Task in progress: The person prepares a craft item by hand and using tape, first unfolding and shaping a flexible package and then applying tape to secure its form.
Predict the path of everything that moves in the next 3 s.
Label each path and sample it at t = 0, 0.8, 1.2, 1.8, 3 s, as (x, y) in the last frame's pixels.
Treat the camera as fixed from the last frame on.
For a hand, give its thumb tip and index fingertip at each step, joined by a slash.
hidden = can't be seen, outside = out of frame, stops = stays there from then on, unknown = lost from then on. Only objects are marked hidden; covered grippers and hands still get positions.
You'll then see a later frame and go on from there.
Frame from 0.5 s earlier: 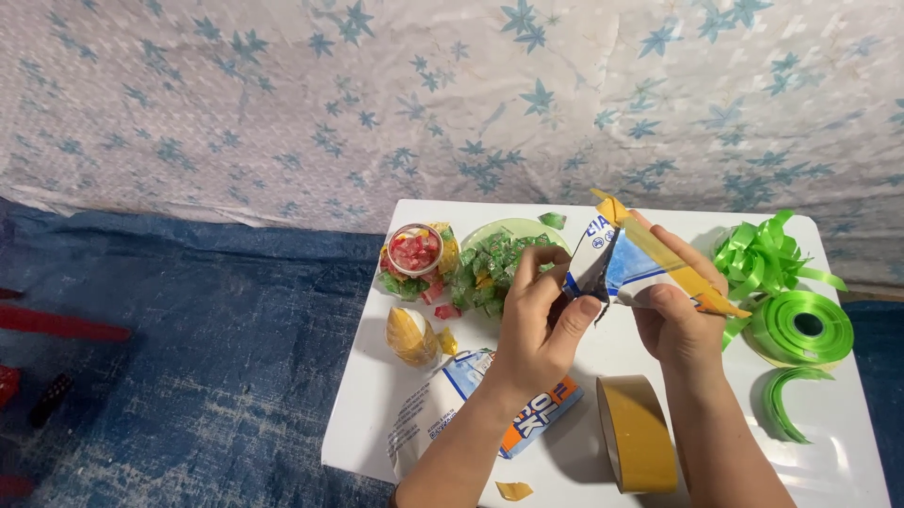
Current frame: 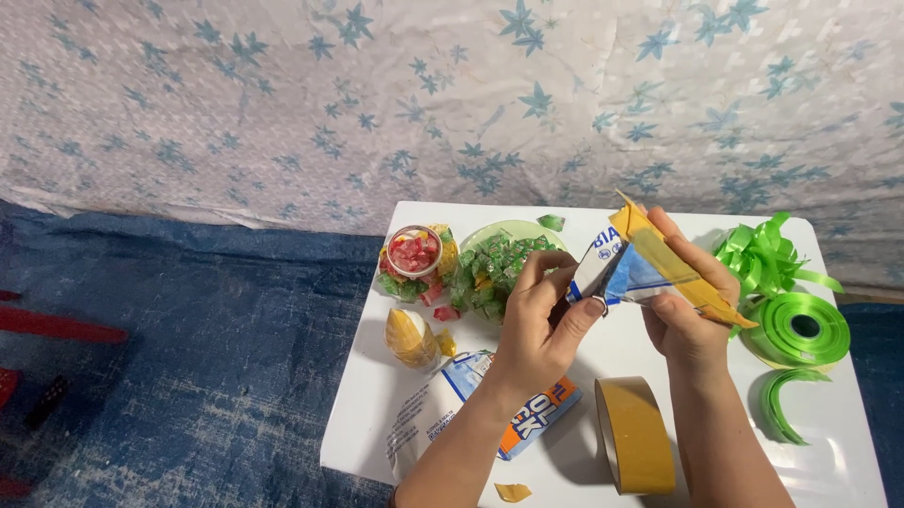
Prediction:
small dark scissors: (600, 281) (583, 285) stops
left hand: (602, 297)/(595, 296) (597, 297)/(579, 302) (606, 287)/(580, 317) (605, 287)/(591, 280) (598, 285)/(568, 320)
right hand: (650, 305)/(677, 245) (628, 313)/(650, 247) (652, 309)/(676, 223) (678, 281)/(668, 245) (652, 292)/(664, 260)

